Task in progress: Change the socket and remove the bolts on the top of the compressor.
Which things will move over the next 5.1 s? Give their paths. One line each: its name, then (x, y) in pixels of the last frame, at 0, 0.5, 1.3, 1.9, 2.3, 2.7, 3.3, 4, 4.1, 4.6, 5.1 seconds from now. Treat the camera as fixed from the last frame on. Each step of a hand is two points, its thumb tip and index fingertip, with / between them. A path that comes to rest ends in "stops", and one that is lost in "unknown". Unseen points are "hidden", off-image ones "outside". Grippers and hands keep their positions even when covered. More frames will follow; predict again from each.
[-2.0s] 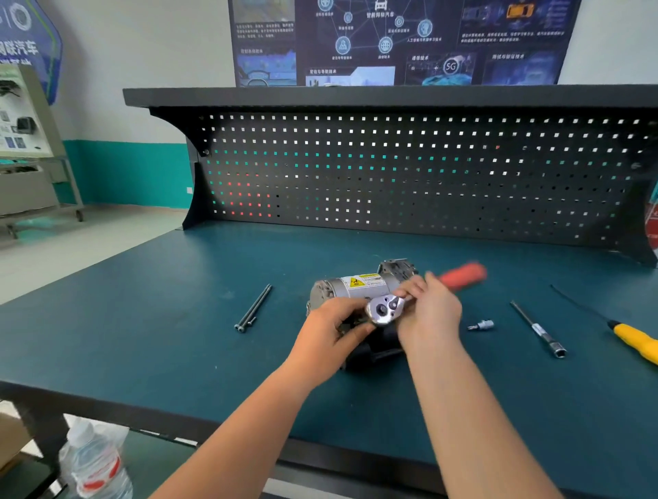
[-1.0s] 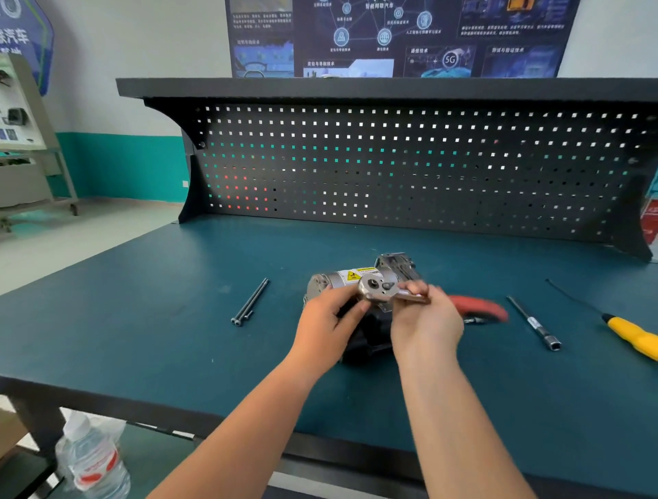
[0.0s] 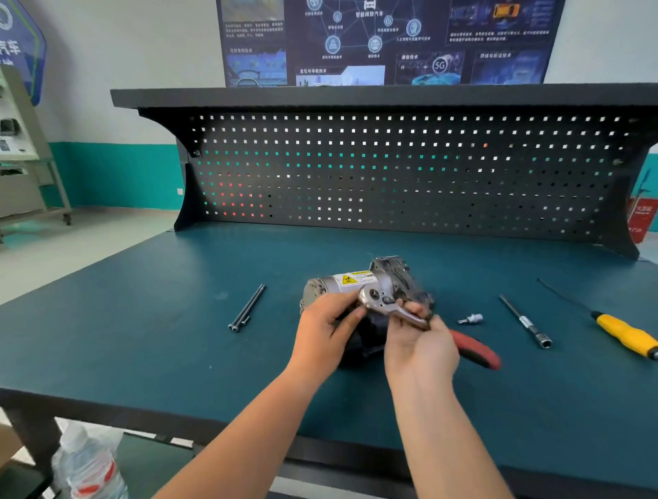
red-handled ratchet wrench: (429, 326) (339, 254) (414, 276) (399, 271) (413, 282) (346, 253) (411, 279) (407, 282) (421, 307) (456, 287) (582, 388)
short chrome bit socket: hidden (357, 307) hidden hidden hidden hidden hidden hidden hidden (371, 290) hidden
left hand: (360, 307)/(367, 291) (350, 300)/(366, 300) (358, 313)/(368, 292) (357, 306)/(367, 290) (362, 308)/(367, 292) (358, 304)/(361, 307) (367, 312)/(366, 300) (362, 301)/(360, 296) (364, 304)/(364, 291) (384, 295)/(389, 272) (511, 384)/(506, 373)
right hand: (424, 307)/(429, 307) (325, 249)/(321, 250) (407, 261)/(416, 270) (388, 254)/(399, 261) (406, 269)/(413, 273) (332, 247)/(323, 243) (403, 266)/(405, 266) (397, 266)/(395, 271) (413, 290)/(409, 289) (445, 274)/(445, 280) (586, 374)/(563, 379)

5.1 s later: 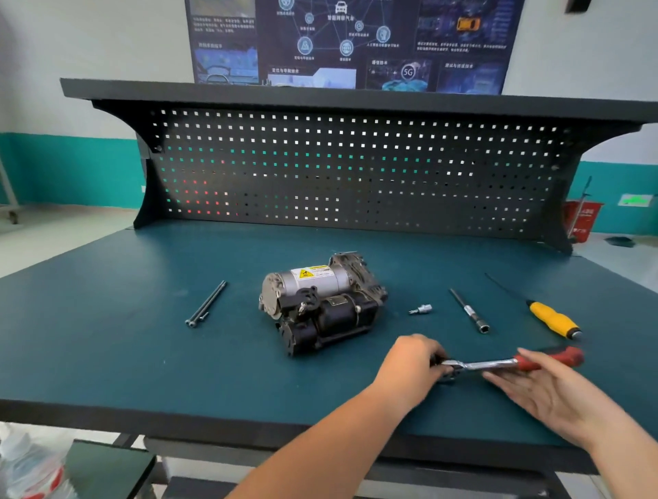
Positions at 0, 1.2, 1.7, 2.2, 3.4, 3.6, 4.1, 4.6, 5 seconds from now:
left hand: (449, 364)/(446, 354) (303, 318)/(304, 300) (301, 317)/(300, 306) (301, 318)/(298, 300) (302, 316)/(297, 298) (303, 318)/(297, 305) stops
right hand: (511, 352)/(492, 357) (300, 309)/(303, 298) (306, 308)/(307, 306) (300, 308)/(304, 305) (304, 303)/(297, 299) (305, 307)/(299, 302) (298, 304)/(320, 304) (303, 296)/(320, 314) (304, 306)/(315, 308)

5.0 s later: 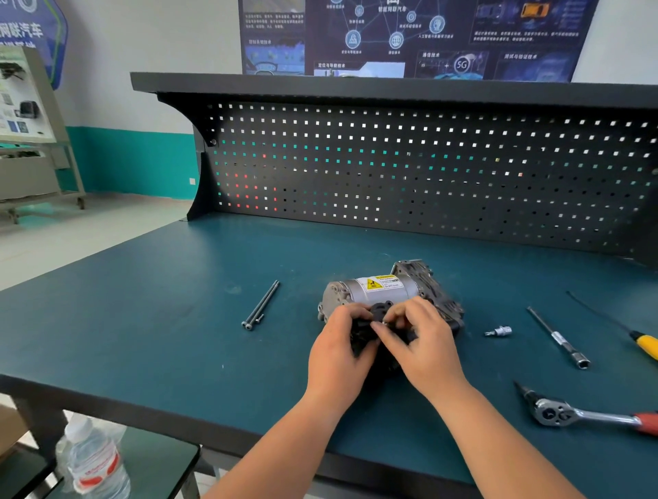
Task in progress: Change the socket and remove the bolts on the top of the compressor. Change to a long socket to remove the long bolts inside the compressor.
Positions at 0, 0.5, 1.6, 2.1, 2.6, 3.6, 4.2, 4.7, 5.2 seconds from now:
red-handled ratchet wrench: (617, 419) (617, 419) (617, 419) (617, 419) (617, 419) (617, 424) (628, 435) (628, 417) (627, 416)
short chrome bit socket: (526, 393) (526, 393) (526, 393) (526, 393) (526, 393) (530, 402) (533, 411) (486, 373) (486, 378)
short silver bolt: (382, 323) hidden (262, 319) stops
left hand: (376, 338)/(374, 318) (372, 340)/(374, 316) (239, 327)/(250, 316) (387, 346)/(396, 295) (399, 334)/(393, 309) (521, 401)/(538, 388) (533, 405)/(539, 389) (495, 373)/(490, 356) (498, 378)/(491, 361)
right hand: (376, 322)/(389, 324) (395, 314)/(386, 307) (259, 347)/(270, 323) (585, 409)/(579, 394) (598, 432)/(590, 396) (542, 425)/(552, 421) (553, 436)/(568, 433) (532, 386)/(547, 390) (531, 397)/(522, 372)

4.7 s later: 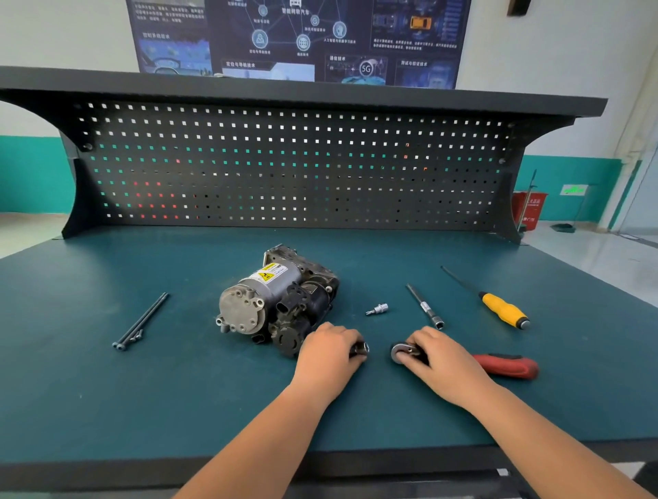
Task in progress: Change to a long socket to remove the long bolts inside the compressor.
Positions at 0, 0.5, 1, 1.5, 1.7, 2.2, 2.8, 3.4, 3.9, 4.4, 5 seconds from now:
short chrome bit socket: (360, 348) (361, 353) (362, 350) (361, 336) hidden hidden hidden hidden (140, 426) (152, 427) (153, 425)
long chrome extension bar: (426, 307) (426, 307) (426, 307) (429, 293) hidden hidden hidden hidden (224, 432) (230, 430) (232, 438)
right hand: (394, 351)/(408, 353) (396, 361)/(391, 341) (404, 315)/(407, 305) (430, 293)/(425, 305) unknown

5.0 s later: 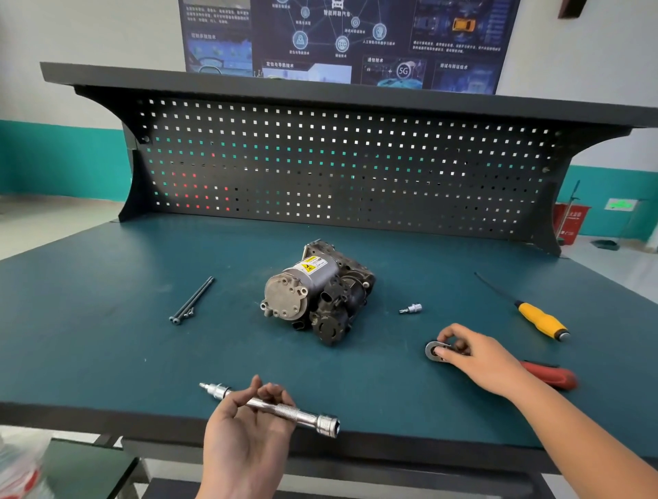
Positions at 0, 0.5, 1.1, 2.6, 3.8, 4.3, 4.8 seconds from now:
red-handled ratchet wrench: (500, 364) (502, 368) (456, 417) outside outside (440, 478) (468, 445)
short chrome bit socket: (213, 389) (212, 388) (241, 360) (209, 374) (243, 404) (328, 331) (340, 338)
long chrome extension bar: (280, 409) (280, 413) (296, 395) (306, 399) (323, 413) (339, 368) (348, 380)
left hand: (262, 385)/(263, 375) (261, 390)/(263, 375) (279, 366)/(272, 358) (291, 387)/(272, 367) (325, 452)/(325, 393) (381, 488)/(373, 395) (372, 477)/(362, 432)
right hand: (434, 348)/(439, 347) (433, 362)/(440, 355) (409, 422)/(423, 397) (387, 402)/(332, 414) (459, 495)/(404, 432) (355, 468)/(372, 402) (363, 481)/(378, 422)

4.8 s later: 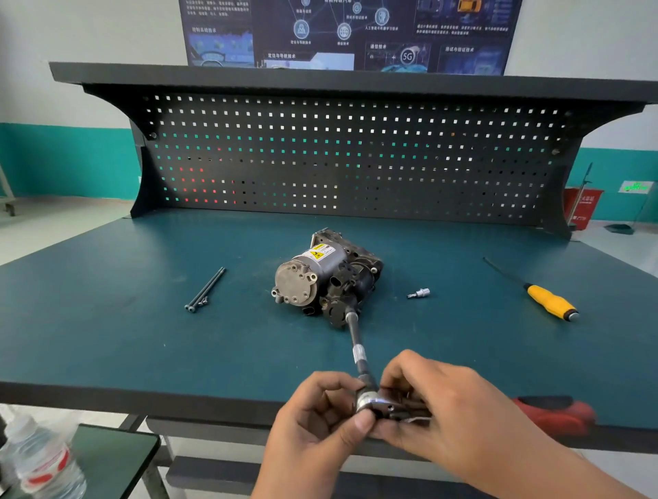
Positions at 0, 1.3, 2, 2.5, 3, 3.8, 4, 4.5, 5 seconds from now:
red-handled ratchet wrench: (475, 412) (487, 412) (493, 405) (499, 401) (514, 398) (480, 422) (475, 425) (471, 425) (451, 419)
silver and black compressor: (328, 278) (335, 266) (332, 294) (333, 305) (333, 305) (325, 317) stops
short chrome bit socket: (351, 315) (407, 313) (396, 286) (401, 274) (398, 243) (380, 291) stops
long chrome extension bar: (359, 353) (426, 337) (406, 331) (416, 323) (423, 299) (397, 342) (397, 347) (397, 344) (380, 340)
left hand: (384, 441)/(373, 401) (334, 267)/(321, 238) (311, 329)/(328, 297) (385, 290)/(425, 276) (452, 324)/(427, 320) (354, 279)/(384, 287) stops
right hand: (375, 442)/(389, 393) (446, 389)/(461, 387) (412, 401)/(434, 388) (432, 407)/(450, 389) (438, 378)/(461, 364) (409, 427)/(433, 407) (412, 436)/(433, 414) (407, 439)/(433, 420) (368, 424)/(398, 398)

